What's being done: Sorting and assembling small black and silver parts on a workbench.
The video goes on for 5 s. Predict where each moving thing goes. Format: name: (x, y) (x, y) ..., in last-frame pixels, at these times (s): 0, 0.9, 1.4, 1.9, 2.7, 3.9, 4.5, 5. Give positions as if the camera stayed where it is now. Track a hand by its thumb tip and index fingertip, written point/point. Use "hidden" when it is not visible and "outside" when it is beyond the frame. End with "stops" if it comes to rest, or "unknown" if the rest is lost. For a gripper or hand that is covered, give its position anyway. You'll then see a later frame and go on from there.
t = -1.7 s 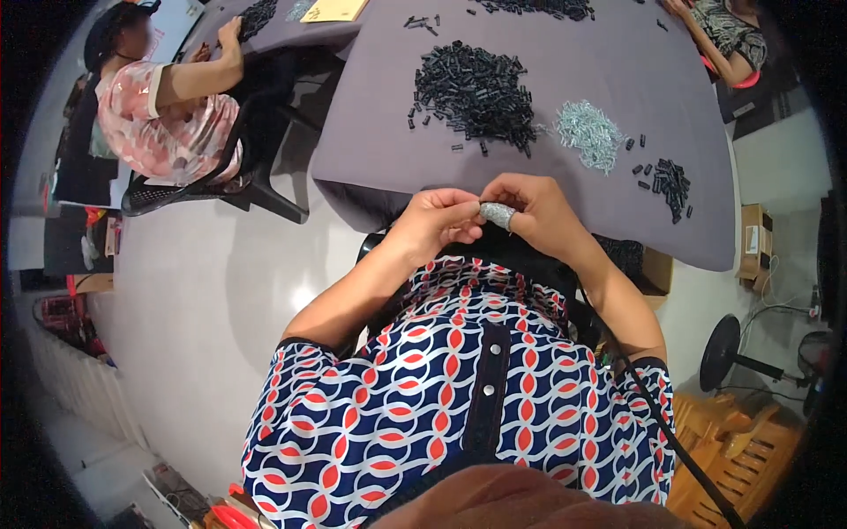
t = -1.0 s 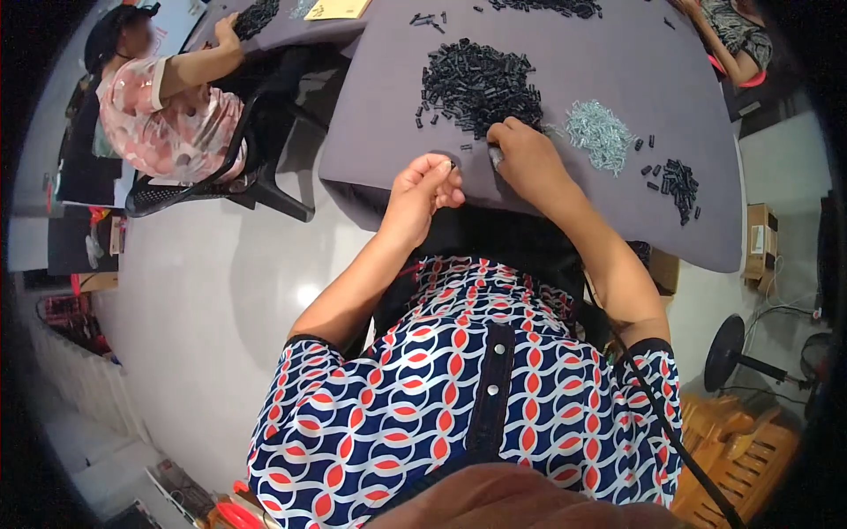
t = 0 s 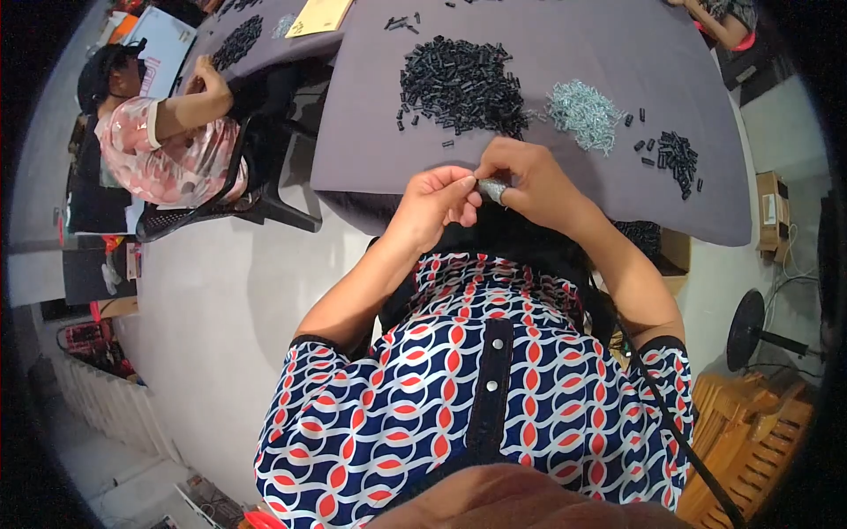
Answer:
small black plastic clip piece: (447, 143) (447, 143) (447, 143) (447, 143) (461, 134) (482, 148) (487, 154) (484, 159)
left hand: (466, 177)/(476, 178) (479, 174)/(487, 176) (491, 190)/(507, 199) (450, 149)/(441, 139) (448, 139)/(446, 127) (473, 153)/(471, 144) (478, 157)/(485, 152) (476, 162)/(481, 154)
right hand: (489, 181)/(486, 174) (495, 190)/(501, 171) (500, 210)/(508, 197) (630, 142)/(640, 122) (566, 173)/(568, 143) (547, 188)/(546, 152) (576, 183)/(567, 162) (567, 172)/(571, 160)

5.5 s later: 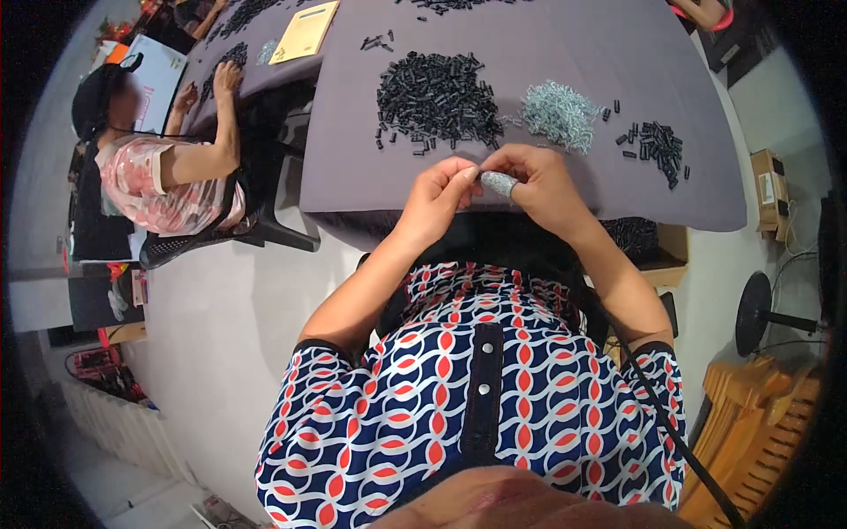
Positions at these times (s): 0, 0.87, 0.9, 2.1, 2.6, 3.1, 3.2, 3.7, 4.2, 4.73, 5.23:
small black plastic clip piece: (478, 173) hidden hidden hidden (443, 192) (411, 177) (414, 179) (442, 186) (454, 187) (461, 199) (467, 183)
small black plastic clip piece: hidden hidden hidden hidden hidden hidden (419, 163) (447, 185) (458, 185) (462, 194) (471, 185)
left hand: (471, 170)/(480, 177) (479, 189)/(469, 182) (480, 188)/(469, 181) (485, 206)/(480, 194) (438, 200)/(438, 189) (407, 184)/(410, 179) (411, 184)/(414, 179) (441, 191)/(444, 181) (448, 191)/(454, 187) (451, 196)/(462, 193) (461, 187)/(466, 181)
right hand: (491, 181)/(488, 170) (502, 183)/(486, 170) (503, 184)/(486, 170) (487, 196)/(488, 186) (453, 181)/(450, 175) (436, 158)/(427, 152) (440, 169)/(427, 160) (460, 186)/(453, 182) (467, 190)/(465, 182) (478, 196)/(455, 177) (476, 198)/(473, 176)

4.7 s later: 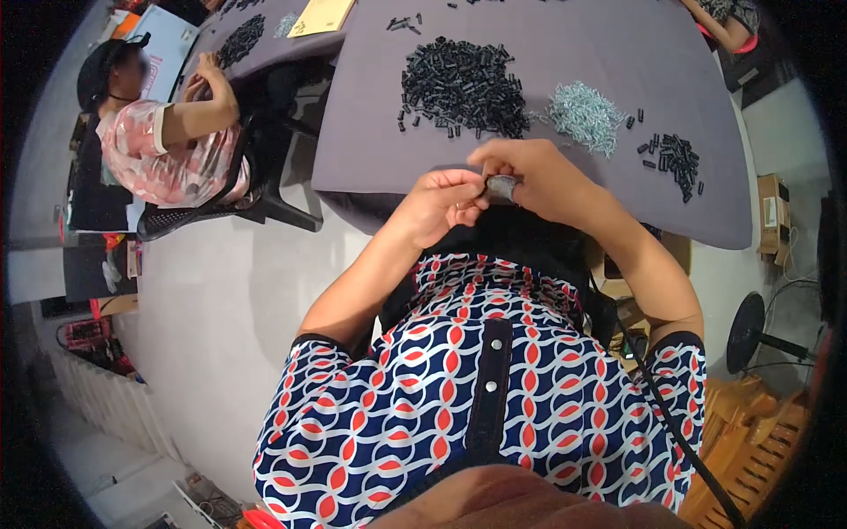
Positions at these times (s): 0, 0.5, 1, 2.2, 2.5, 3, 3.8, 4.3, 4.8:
small black plastic clip piece: (483, 189) (491, 173) (487, 186) hidden hidden hidden hidden hidden hidden
small black plastic clip piece: hidden hidden hidden hidden hidden hidden (465, 130) (460, 151) (464, 153)
left hand: (473, 185)/(484, 183) (484, 177)/(489, 172) (479, 181)/(493, 186) (511, 145)/(516, 139) (489, 142)/(491, 137) (490, 110)/(491, 102) (458, 130)/(463, 127) (460, 155)/(462, 148) (464, 158)/(467, 154)
right hand: (502, 188)/(480, 165) (498, 189)/(498, 167) (492, 197)/(495, 184) (636, 155)/(644, 128) (551, 162)/(547, 148) (561, 156)/(552, 136) (548, 151)/(541, 133) (553, 171)/(541, 141) (553, 174)/(556, 139)

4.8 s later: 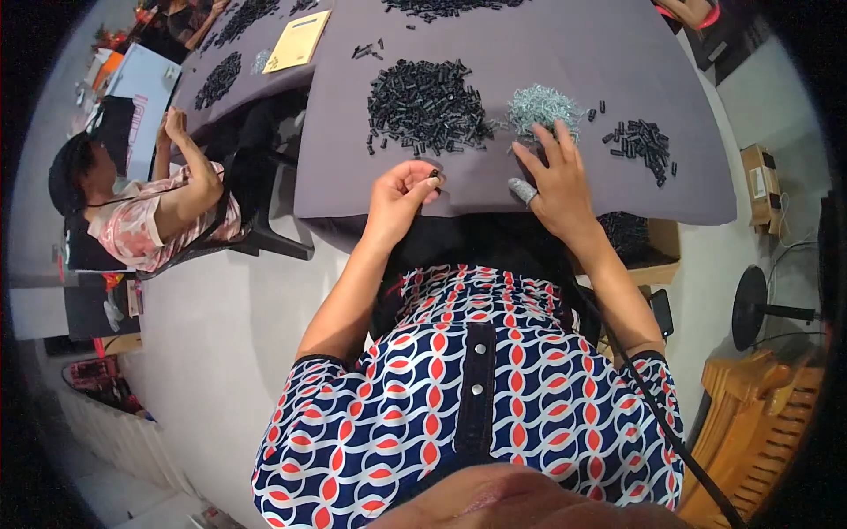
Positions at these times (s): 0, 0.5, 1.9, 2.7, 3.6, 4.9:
small black plastic clip piece: (434, 173) (433, 174) (439, 191) (446, 181) (454, 194) (461, 179)
left hand: (434, 178)/(437, 173) (434, 180)/(435, 173) (432, 196)/(438, 190) (439, 187)/(445, 182) (444, 189)/(455, 192) (454, 182)/(459, 181)
right hand: (521, 179)/(519, 146) (524, 158)/(507, 144) (458, 181)/(457, 173) (456, 185)/(453, 177) (466, 194)/(465, 185) (471, 180)/(468, 172)

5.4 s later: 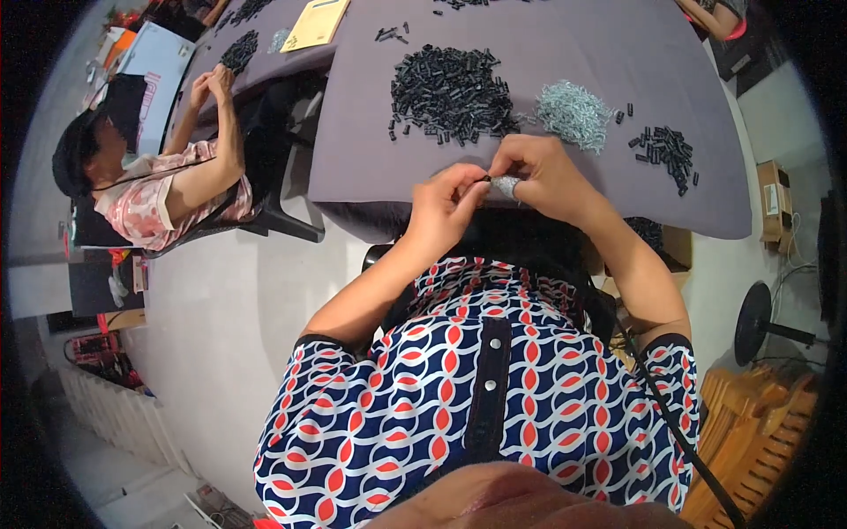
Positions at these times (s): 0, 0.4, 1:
right hand: (505, 184)/(501, 176) (504, 188)/(489, 155) (499, 195)/(499, 176)

